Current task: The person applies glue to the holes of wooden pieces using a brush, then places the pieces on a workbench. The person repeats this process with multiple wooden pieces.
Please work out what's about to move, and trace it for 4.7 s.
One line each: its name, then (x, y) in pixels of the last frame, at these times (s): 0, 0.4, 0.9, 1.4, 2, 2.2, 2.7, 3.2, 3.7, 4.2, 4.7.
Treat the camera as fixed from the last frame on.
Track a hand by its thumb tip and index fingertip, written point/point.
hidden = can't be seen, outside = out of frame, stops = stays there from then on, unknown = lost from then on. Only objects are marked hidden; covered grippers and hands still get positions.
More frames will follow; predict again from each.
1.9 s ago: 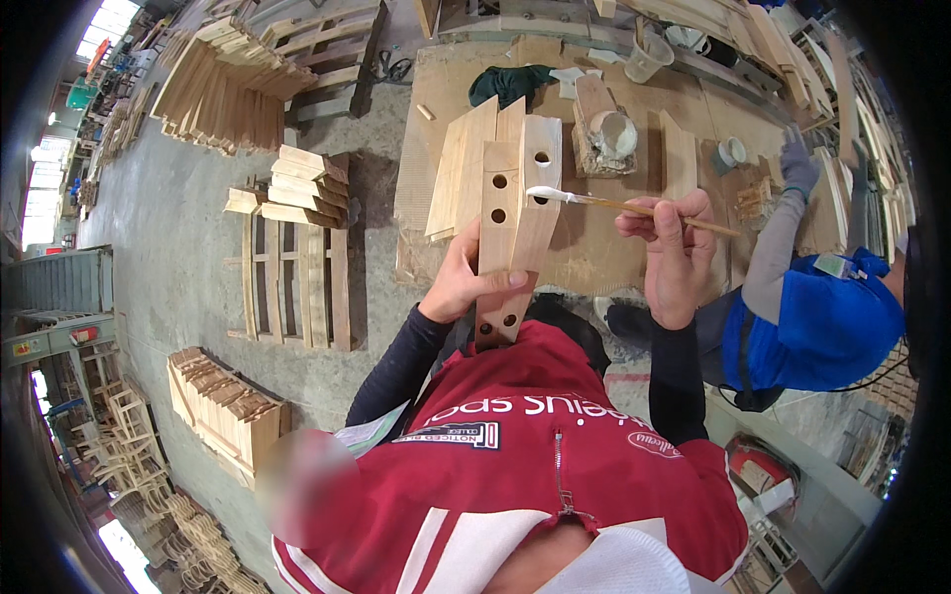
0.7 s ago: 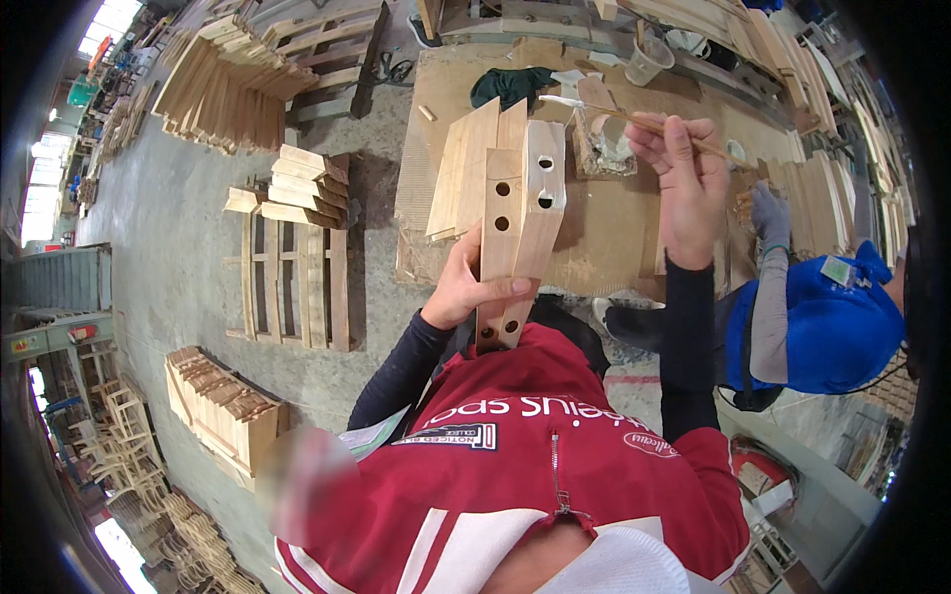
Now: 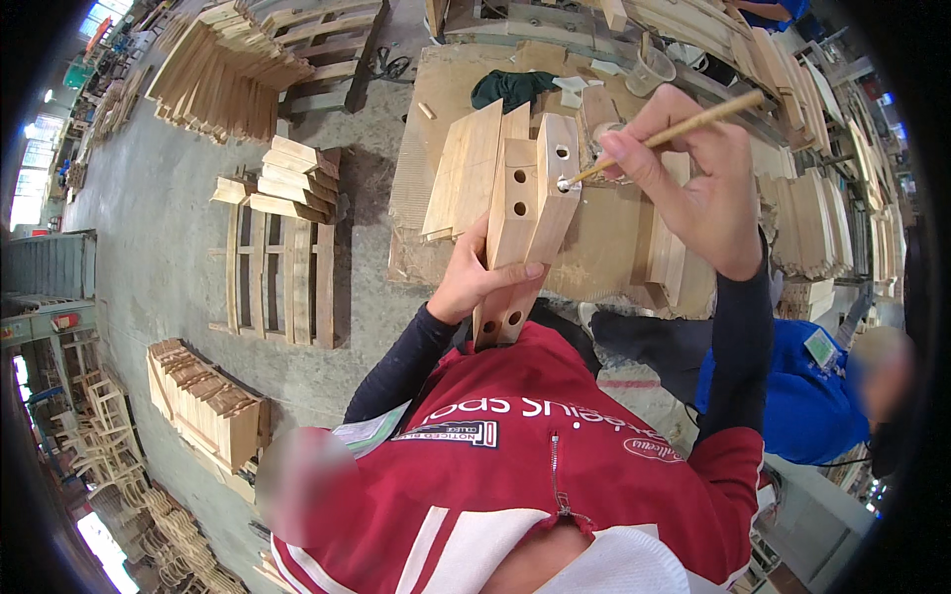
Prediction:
long-handled glue brush: (661, 137) (661, 120) (655, 101) (674, 107) (670, 156) (660, 171) (649, 194) (654, 202) (585, 141) (583, 144) (588, 196)
pair of short drilled wooden pieces: (525, 238) (521, 233) (528, 236) (523, 234) (493, 217) (488, 212) (456, 217) (462, 225) (496, 232) stops
left hand: (536, 272)/(523, 211) (535, 266)/(519, 208) (540, 268)/(525, 209) (535, 267)/(520, 209) (510, 235)/(516, 199) (500, 222)/(503, 178) (469, 229)/(473, 192) (476, 234)/(482, 198) (509, 249)/(502, 205) (517, 258)/(506, 200) (519, 259)/(507, 199)
right hand: (608, 141)/(624, 141) (621, 123)/(630, 128) (614, 103)/(622, 114) (656, 103)/(652, 102) (675, 151)/(676, 156) (649, 162)/(652, 167) (643, 177)/(641, 179) (653, 184)/(647, 180) (608, 135)/(601, 142) (599, 141)/(598, 144) (611, 189)/(615, 195)

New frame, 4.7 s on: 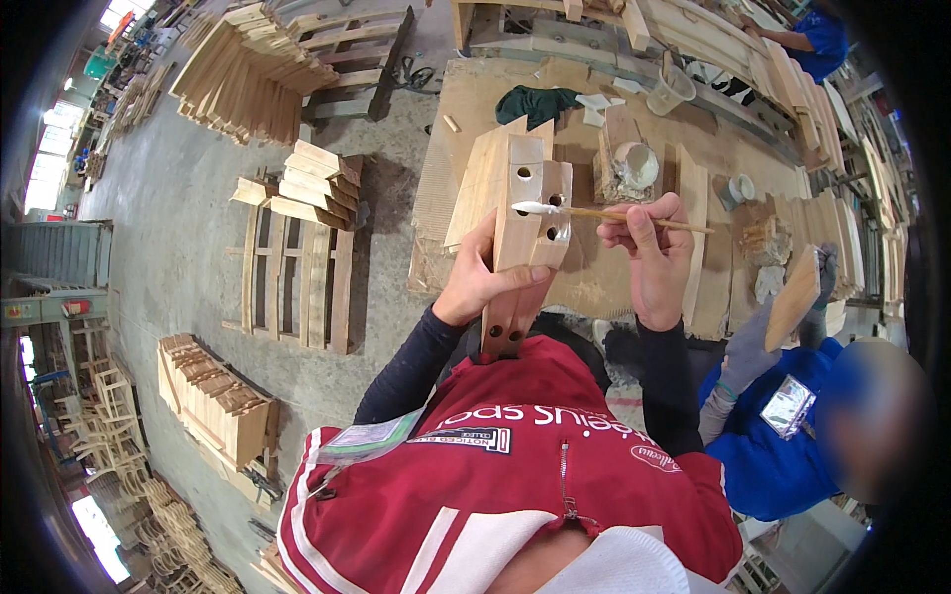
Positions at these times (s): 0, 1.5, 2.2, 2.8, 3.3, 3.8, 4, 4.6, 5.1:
long-handled glue brush: (612, 215) (657, 166) (652, 108) (600, 71) (489, 176) (517, 153) (534, 125) (635, 118) (647, 129)
pair of short drilled wooden pieces: (528, 249) (530, 238) (532, 238) (525, 233) (403, 209) (466, 116) (489, 100) outside outside
left hand: (543, 275)/(532, 215) (551, 259)/(534, 203) (557, 255)/(539, 201) (545, 251)/(528, 199) (349, 161)/(387, 149) (490, 143)/(483, 127) (494, 100)/(498, 100) outside outside
right hand: (635, 209)/(638, 215) (634, 158)/(642, 161) (600, 116)/(617, 126) (561, 91)/(577, 101) (460, 200)/(474, 185) (476, 193)/(504, 176) (492, 151)/(526, 144) (600, 119)/(624, 128) (614, 133)/(630, 127)

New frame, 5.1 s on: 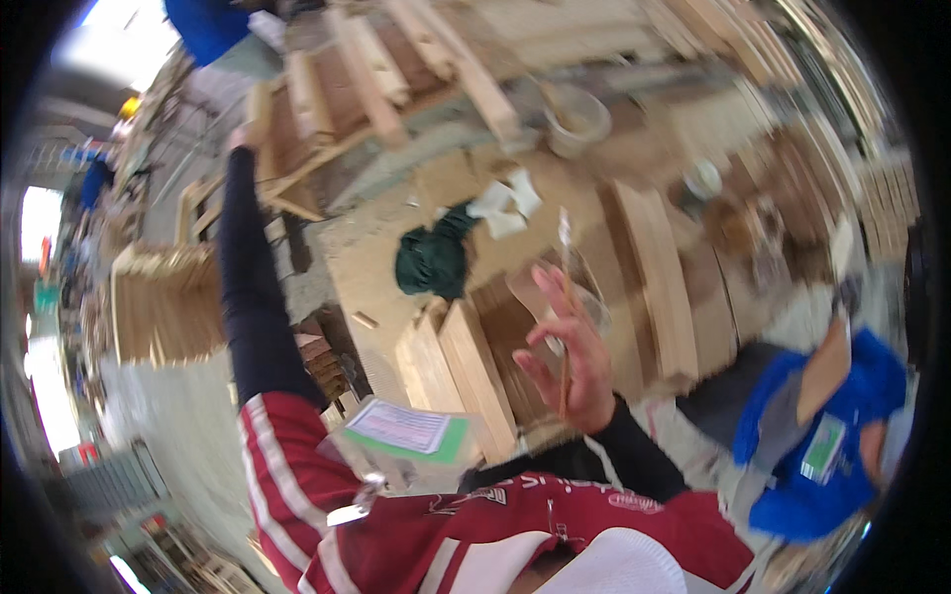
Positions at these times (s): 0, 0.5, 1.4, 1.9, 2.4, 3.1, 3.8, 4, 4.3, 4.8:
long-handled glue brush: (566, 315) (684, 352) (570, 370) hidden hidden hidden hidden hidden hidden hidden
left hand: (259, 131)/(252, 132) (263, 265)/(252, 243) (393, 457)/(388, 443) (496, 456)/(505, 452) (552, 579)/(559, 577) outside outside outside stops
right hand: (526, 350)/(541, 337) (653, 328)/(657, 313) (559, 366)/(551, 355) (563, 483)/(565, 480) (552, 587)/(556, 583) outside outside outside outside outside

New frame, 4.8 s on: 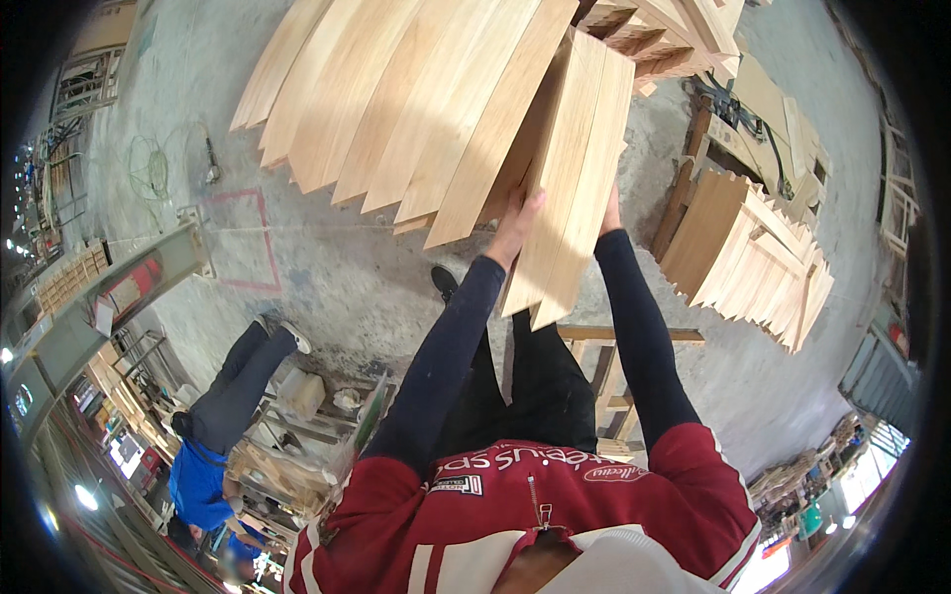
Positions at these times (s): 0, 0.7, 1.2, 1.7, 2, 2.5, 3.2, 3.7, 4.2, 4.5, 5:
bundle of long angle-cut planks: (574, 178) (541, 204) (248, 384) (260, 487) (257, 488) (261, 482) stops
left hand: (539, 194)/(535, 190) (488, 332)/(435, 244) (258, 420)/(268, 401) (274, 482)/(281, 464) (276, 480)/(279, 465) (276, 481)/(277, 468) (266, 475)/(269, 459) (281, 465)/(280, 447) (276, 439)/(280, 423) (264, 415)/(272, 400) (355, 356)/(378, 341)
right hand: (604, 163)/(573, 157) (582, 195)/(560, 194) (249, 323)/(264, 321) (246, 468)/(266, 468) (248, 481)/(263, 476) (256, 475)/(269, 470) (252, 462)/(264, 450) (247, 451)/(256, 435) (269, 366)/(286, 359) (353, 323)/(370, 313) (513, 269)/(521, 262)

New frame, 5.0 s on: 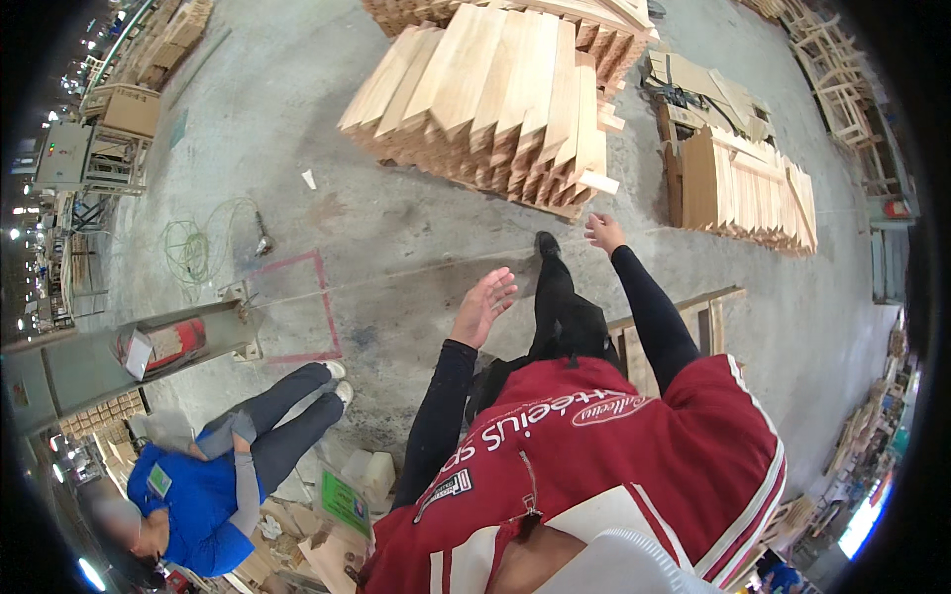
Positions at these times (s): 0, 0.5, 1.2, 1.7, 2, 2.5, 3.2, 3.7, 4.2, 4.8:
bundle of long angle-cut planks: (580, 116) (580, 116) (590, 129) (592, 136) (622, 152) (638, 157) (311, 334) (273, 453) (274, 498) (313, 526)
left hand: (491, 276)/(505, 272) (535, 213)/(535, 217) (566, 204)/(567, 206) (556, 120)/(565, 128) (591, 145)/(589, 162) (604, 128)/(601, 155) (287, 385)/(314, 357) (282, 485)/(290, 456) (296, 519)/(290, 503) (324, 530)/(322, 517)
right hand: (588, 216)/(589, 218) (605, 146)/(593, 158) (594, 145)/(584, 151) (591, 138)/(580, 143) (604, 156)/(591, 161) (619, 173)/(605, 183) (342, 244)/(354, 258) (259, 417)/(279, 419) (271, 499)/(289, 496) (299, 527)/(314, 520)

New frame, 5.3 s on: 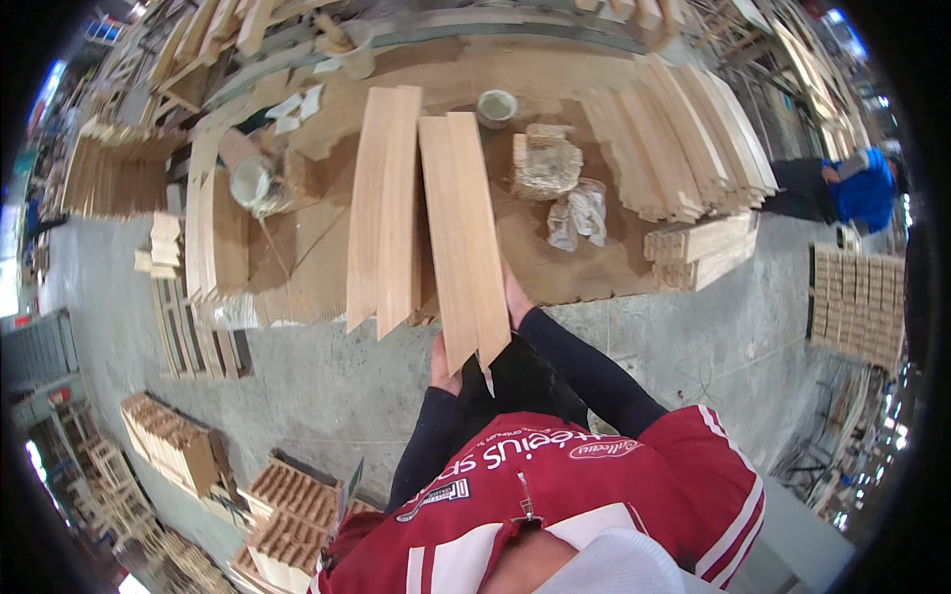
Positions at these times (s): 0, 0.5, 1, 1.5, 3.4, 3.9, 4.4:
bundle of long angle-cut planks: (464, 230) (455, 217) (456, 252) hidden hidden hidden hidden
bundle of long angle-cut planks: hidden hidden hidden outside (252, 580) stops
left hand: (439, 331)/(454, 323) (406, 334)/(414, 330) (382, 409)/(390, 413) (368, 467)/(375, 462) (255, 515)/(267, 507) (268, 537)/(273, 524) (260, 529)/(269, 515)
right hand: (501, 249)/(469, 256) (488, 230)/(463, 246) (474, 210)/(466, 185) (196, 464)/(191, 446) (254, 531)/(268, 524) (257, 531)/(270, 522) (257, 522)/(268, 518)

